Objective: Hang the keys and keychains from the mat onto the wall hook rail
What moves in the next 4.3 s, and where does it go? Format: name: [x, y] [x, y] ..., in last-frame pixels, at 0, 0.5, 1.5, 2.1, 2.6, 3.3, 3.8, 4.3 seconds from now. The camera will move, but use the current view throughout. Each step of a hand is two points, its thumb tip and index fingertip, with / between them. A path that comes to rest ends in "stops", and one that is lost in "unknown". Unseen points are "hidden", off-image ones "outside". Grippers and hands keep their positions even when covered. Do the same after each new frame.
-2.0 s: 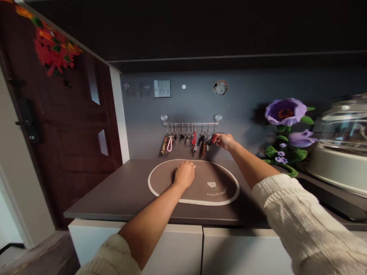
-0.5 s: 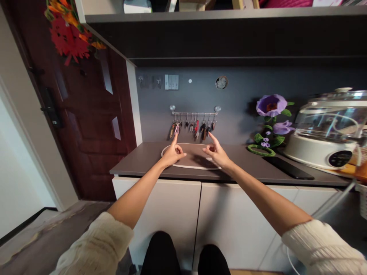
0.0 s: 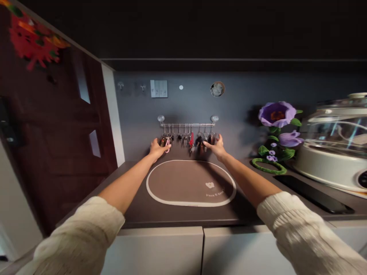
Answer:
pink loop keychain: [167, 143] [169, 142] [172, 141] [176, 171] stops
tan strap keychain with keys: [162, 141] [164, 140] [170, 136] [165, 172] hidden hidden hidden hidden
red tag keychain with keys: [192, 141] [192, 141] [192, 141] [192, 141] [191, 137] [195, 128] [196, 163] [195, 174]
car key with dark leather strap: [201, 143] [200, 141] [205, 148] [212, 177] stops
red-orange key fob: [213, 139] [208, 138] [204, 133] hidden hidden hidden hidden hidden
right hand: [203, 142]/[218, 134] [194, 138]/[213, 135] [197, 137]/[200, 133] [194, 159]/[194, 151] [187, 137]/[188, 137] [195, 127]/[193, 126] [197, 162]/[195, 161] [204, 148]/[209, 168]

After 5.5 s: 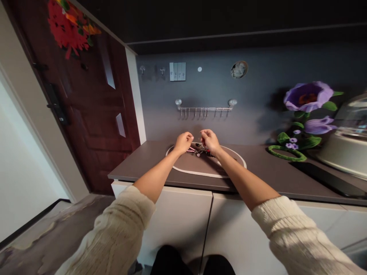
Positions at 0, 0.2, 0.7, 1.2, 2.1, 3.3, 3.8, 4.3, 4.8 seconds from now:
pink loop keychain: [191, 150] hidden hidden hidden hidden [188, 142] [191, 150] [192, 148] [182, 136]
left hand: [192, 138]/[193, 139] [194, 144]/[195, 145] [195, 151]/[195, 151] [192, 146]/[193, 146] [189, 139]/[191, 138] [189, 137]/[190, 138] [193, 139]/[193, 139] [191, 137]/[192, 138] [180, 132]/[181, 136]
right hand: [201, 132]/[201, 133] [203, 137]/[200, 135] [201, 143]/[196, 142] [201, 149]/[195, 148] [193, 145]/[194, 144] [197, 138]/[195, 139] [197, 137]/[195, 138] [194, 139]/[195, 140] [187, 127]/[190, 129]

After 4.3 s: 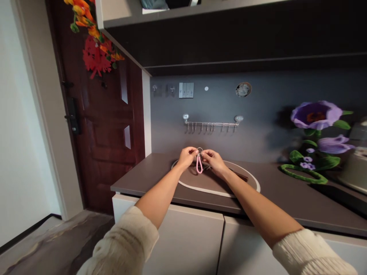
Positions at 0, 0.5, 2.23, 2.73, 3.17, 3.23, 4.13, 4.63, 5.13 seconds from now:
pink loop keychain: [199, 163] [189, 150] [185, 139] stops
tan strap keychain with keys: hidden [194, 164] [194, 164] [194, 164] [194, 164] [194, 164] [194, 164] [196, 161] [195, 155]
left hand: [198, 151]/[198, 152] [186, 146]/[188, 149] [184, 151]/[184, 155] [192, 159]/[193, 160] [197, 164]/[197, 164] [197, 165]/[197, 165] [192, 161]/[194, 161] [191, 156]/[194, 156] [189, 153]/[191, 152]
right hand: [201, 153]/[202, 155] [194, 140]/[196, 143] [193, 134]/[192, 135] [201, 149]/[200, 150] [206, 160]/[203, 160] [206, 160]/[202, 160] [205, 160]/[203, 159] [203, 163]/[201, 163] [200, 156]/[201, 158]

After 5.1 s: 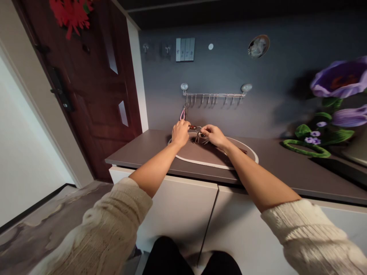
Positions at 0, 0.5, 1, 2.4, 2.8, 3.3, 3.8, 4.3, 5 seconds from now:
tan strap keychain with keys: [195, 129] [203, 133] [197, 137] [193, 117] [188, 110] [188, 112] stops
left hand: [188, 127]/[191, 127] [198, 132]/[197, 133] [196, 128]/[197, 132] [186, 125]/[189, 129] [184, 125]/[187, 129] [183, 125]/[185, 129] [184, 126]/[186, 129] [189, 128]/[189, 130] [192, 136]/[196, 133]
right hand: [200, 130]/[201, 132] [208, 123]/[206, 125] [202, 127]/[201, 129] [198, 107]/[200, 110] [196, 103]/[194, 104] [196, 106]/[195, 107] [197, 108]/[194, 110] [199, 114]/[197, 115] [203, 133]/[200, 133]

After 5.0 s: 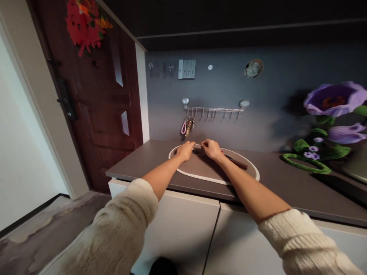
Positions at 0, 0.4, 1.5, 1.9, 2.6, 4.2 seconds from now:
small black-headed keys: [196, 151] [195, 151] [195, 146] [195, 145] [198, 143] hidden
left hand: [192, 148]/[196, 145] [193, 149]/[194, 150] [193, 142]/[193, 145] [193, 140]/[194, 143] [192, 141]/[192, 143] [192, 146]/[193, 147]
right hand: [203, 145]/[200, 146] [201, 148]/[199, 149] [198, 145]/[197, 145] [197, 142]/[197, 145] [200, 138]/[200, 141] unknown

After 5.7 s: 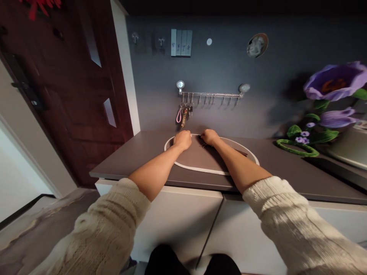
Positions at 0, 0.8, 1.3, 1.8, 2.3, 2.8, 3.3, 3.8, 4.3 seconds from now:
small black-headed keys: [202, 136] [200, 136] [194, 135] [192, 133] [192, 133] [194, 130] [200, 117] [202, 105] [200, 109]
left hand: [190, 135]/[189, 137] [190, 135]/[190, 137] [192, 133]/[192, 134] [189, 130]/[191, 131] [190, 129]/[191, 130] [189, 128]/[191, 130] [193, 133]/[194, 137] stops
right hand: [201, 137]/[201, 137] [201, 136]/[199, 136] [195, 134]/[193, 134] [193, 131]/[192, 131] [193, 129]/[194, 131] [197, 127]/[196, 129] [204, 113]/[202, 115] [204, 103]/[201, 103] [203, 106]/[201, 106]

